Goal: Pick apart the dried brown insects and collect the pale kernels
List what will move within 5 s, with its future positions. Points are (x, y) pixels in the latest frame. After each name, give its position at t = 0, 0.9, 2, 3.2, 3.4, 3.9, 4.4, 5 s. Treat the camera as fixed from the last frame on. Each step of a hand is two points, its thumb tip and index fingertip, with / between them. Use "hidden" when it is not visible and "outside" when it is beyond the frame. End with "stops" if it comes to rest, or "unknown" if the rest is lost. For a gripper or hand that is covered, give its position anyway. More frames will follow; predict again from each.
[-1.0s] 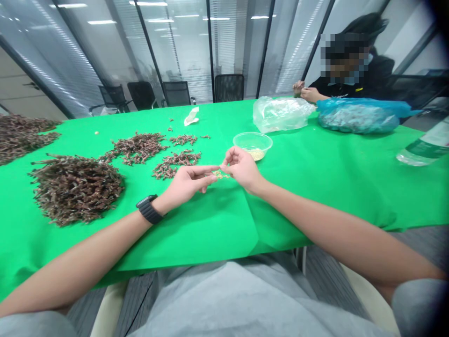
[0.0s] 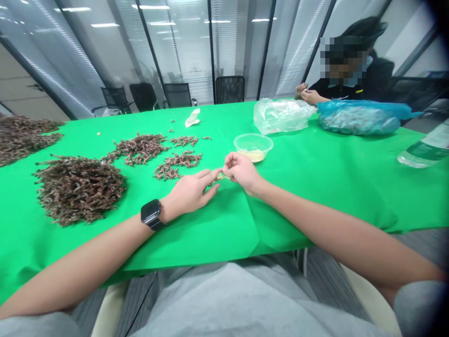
dried brown insect piece: (222, 171) (222, 171) (215, 176) (214, 179) stops
left hand: (217, 188)/(223, 173) (217, 187)/(223, 170) (214, 184)/(207, 193) (217, 187)/(214, 197) (217, 188)/(214, 197) (215, 192)/(212, 200) stops
right hand: (222, 172)/(227, 164) (222, 174)/(226, 164) (217, 182)/(218, 173) (216, 188)/(215, 178) (215, 188)/(215, 178) (218, 190)/(213, 181) stops

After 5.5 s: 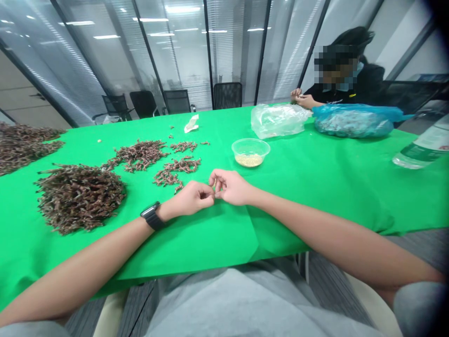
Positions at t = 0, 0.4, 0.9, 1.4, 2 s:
dried brown insect piece: (214, 187) (215, 182) (215, 184) (219, 178) (219, 179)
left hand: (212, 200)/(205, 206) (213, 197)/(205, 204) (212, 199)/(209, 200) (217, 196)/(216, 191) (216, 194)/(215, 194)

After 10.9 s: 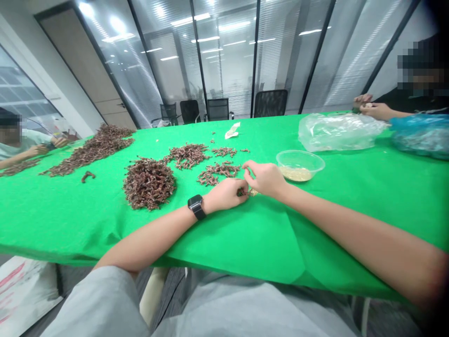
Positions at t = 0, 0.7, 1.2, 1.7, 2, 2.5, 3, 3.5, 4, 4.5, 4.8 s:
dried brown insect piece: (242, 192) (227, 188) (95, 180) (114, 157) (130, 157) (134, 161) hidden hidden hidden hidden hidden
dried brown insect piece: hidden hidden (220, 190) (220, 190) (220, 190) (220, 190) (220, 190) (223, 188) (241, 183) (243, 181) (246, 187)
left hand: (247, 197)/(247, 196) (229, 192)/(230, 193) (97, 179)/(93, 179) (115, 158)/(115, 156) (130, 158)/(131, 156) (129, 160)/(134, 158) (132, 150)/(136, 147) (224, 188)/(217, 190) (247, 186)/(237, 188) (249, 185)/(249, 183) (257, 187)/(247, 195)
right hand: (247, 171)/(244, 168) (244, 179)/(242, 177) (244, 180)/(242, 179) (244, 182)/(243, 181) (244, 183)/(242, 182) (244, 183)/(242, 182) (243, 183)/(241, 181) (250, 172)/(244, 166) (272, 193)/(271, 195) (265, 184)/(264, 188) (259, 182)/(260, 187)

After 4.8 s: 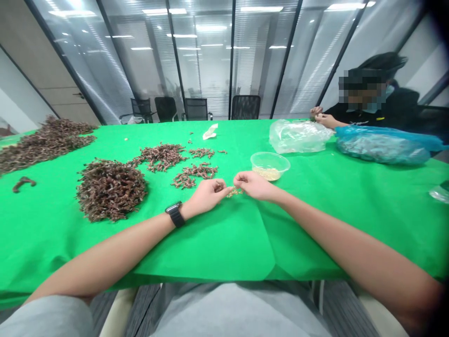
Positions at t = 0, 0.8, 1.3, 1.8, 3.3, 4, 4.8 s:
dried brown insect piece: (223, 189) (226, 186) (227, 186) (225, 188) (222, 204) (222, 193) (223, 184)
left hand: (233, 189)/(223, 198) (231, 186)/(225, 193) (231, 185)/(227, 191) (231, 185)/(227, 192) (229, 199)/(231, 205) (231, 192)/(228, 198) (229, 187)/(231, 184)
right hand: (235, 184)/(236, 188) (231, 185)/(230, 187) (230, 185)/(231, 188) (231, 187)/(231, 192) (232, 200)/(234, 205) (230, 195)/(230, 200) (234, 187)/(235, 194)

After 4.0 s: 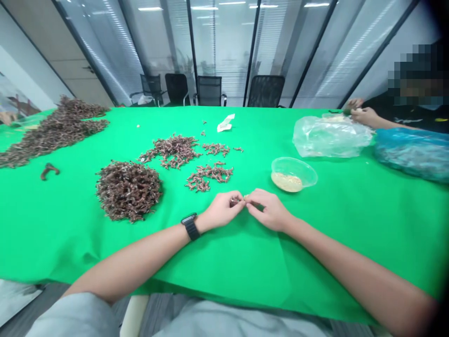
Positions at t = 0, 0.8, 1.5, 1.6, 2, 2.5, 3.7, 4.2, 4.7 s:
dried brown insect piece: (237, 200) (241, 193) (245, 199) stops
left hand: (248, 203)/(244, 208) (247, 200)/(248, 193) (251, 207)/(253, 203) (251, 208)/(253, 204) (251, 208)/(250, 213) (250, 208)/(251, 211) (252, 208)/(252, 213) (252, 208)/(251, 213) (251, 207)/(255, 204)
right hand: (247, 206)/(246, 211) (252, 199)/(253, 206) (251, 199)/(252, 207) (251, 199)/(252, 207) (250, 202)/(252, 211) (250, 201)/(250, 208) (248, 199)/(251, 200) stops

